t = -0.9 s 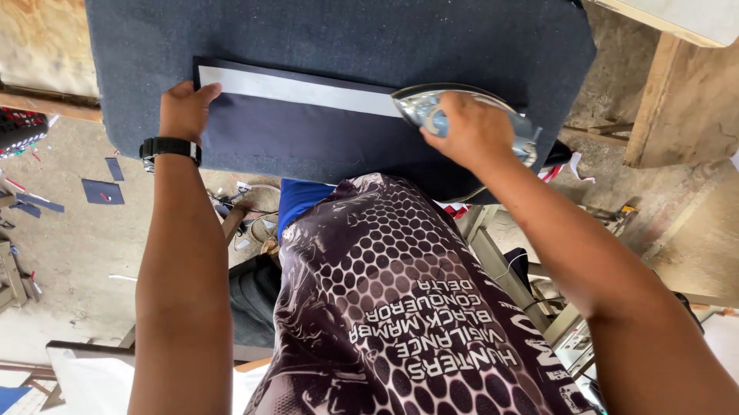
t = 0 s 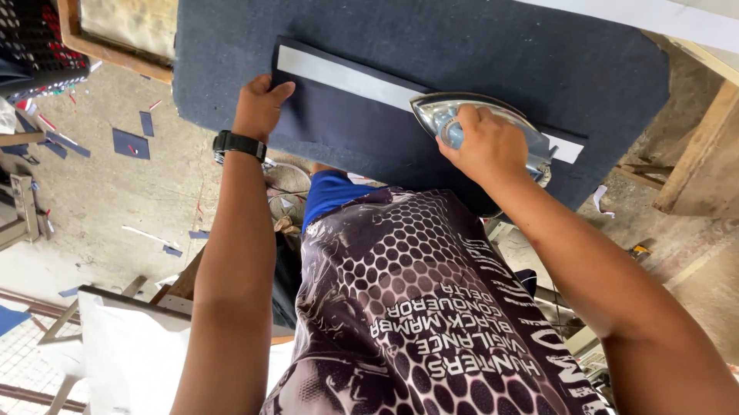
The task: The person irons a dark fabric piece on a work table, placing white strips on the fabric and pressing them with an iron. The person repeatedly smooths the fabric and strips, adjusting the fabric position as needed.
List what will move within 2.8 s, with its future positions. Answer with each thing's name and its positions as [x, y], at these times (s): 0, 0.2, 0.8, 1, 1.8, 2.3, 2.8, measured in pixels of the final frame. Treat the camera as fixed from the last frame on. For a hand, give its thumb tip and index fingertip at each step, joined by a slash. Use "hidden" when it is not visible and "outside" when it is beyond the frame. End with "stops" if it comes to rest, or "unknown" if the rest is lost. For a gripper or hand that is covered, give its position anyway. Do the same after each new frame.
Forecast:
blue and silver clothes iron: [482, 133] [459, 126] [351, 93] [303, 79] [115, 23] outside hidden
dark fabric piece with white strip: [398, 124] [392, 122] [436, 153] [419, 145] outside outside outside
left hand: [290, 85]/[265, 98] [289, 99]/[284, 107] [304, 117]/[300, 125] [302, 117]/[304, 124] outside outside outside
right hand: [440, 138]/[468, 122] [414, 134]/[445, 115] [312, 103]/[330, 78] [268, 91]/[284, 53] outside outside outside

